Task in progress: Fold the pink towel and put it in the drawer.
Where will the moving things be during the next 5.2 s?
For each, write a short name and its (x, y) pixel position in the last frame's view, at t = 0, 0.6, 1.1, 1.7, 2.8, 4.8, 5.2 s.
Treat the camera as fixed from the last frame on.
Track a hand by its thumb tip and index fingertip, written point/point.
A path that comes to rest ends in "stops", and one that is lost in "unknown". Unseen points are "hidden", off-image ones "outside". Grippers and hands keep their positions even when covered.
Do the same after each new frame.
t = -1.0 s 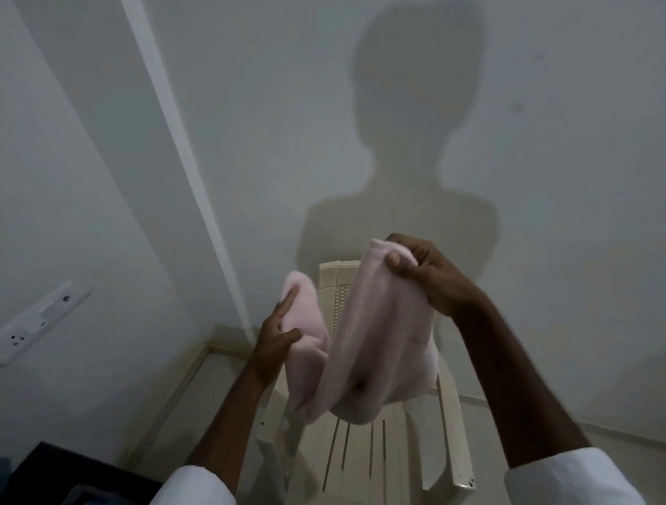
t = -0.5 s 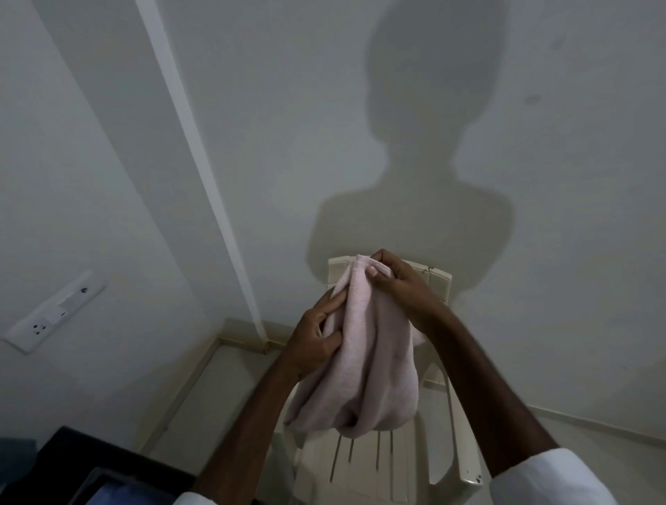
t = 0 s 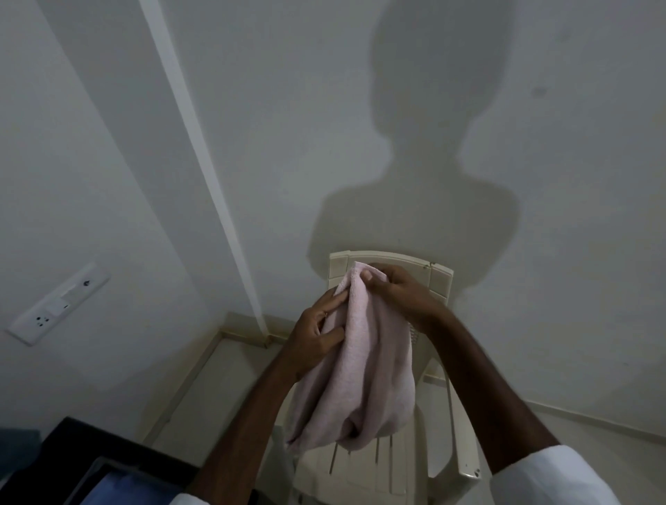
pink towel: (359, 359) (373, 313) (361, 307) (365, 306) (361, 339) (381, 328) (356, 336)
left hand: (346, 327)/(354, 288) (296, 308)/(295, 304) (287, 273)/(288, 272) (276, 262)/(263, 263) (315, 282)/(307, 304) (366, 338)/(389, 319) unknown
right hand: (362, 271)/(357, 283) (434, 234)/(428, 248) (452, 245)/(428, 252) (440, 250)/(440, 259) (361, 289)/(375, 290) (372, 314)/(369, 322) unknown

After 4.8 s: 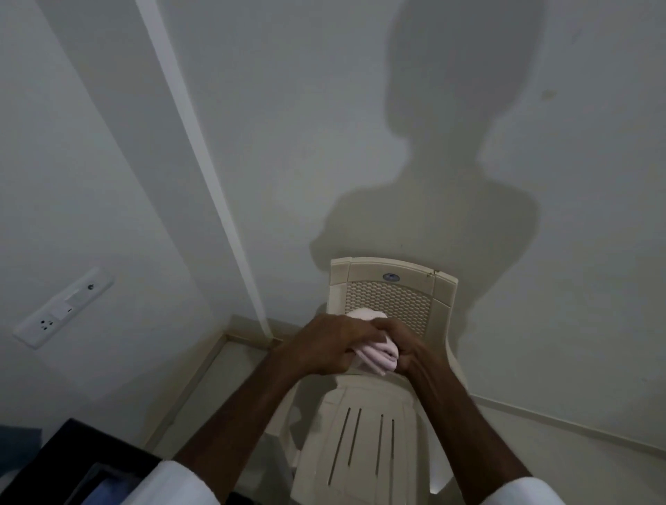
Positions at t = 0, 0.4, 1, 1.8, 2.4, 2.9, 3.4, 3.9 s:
pink towel: (375, 344) (349, 351) (309, 363) outside outside outside outside outside

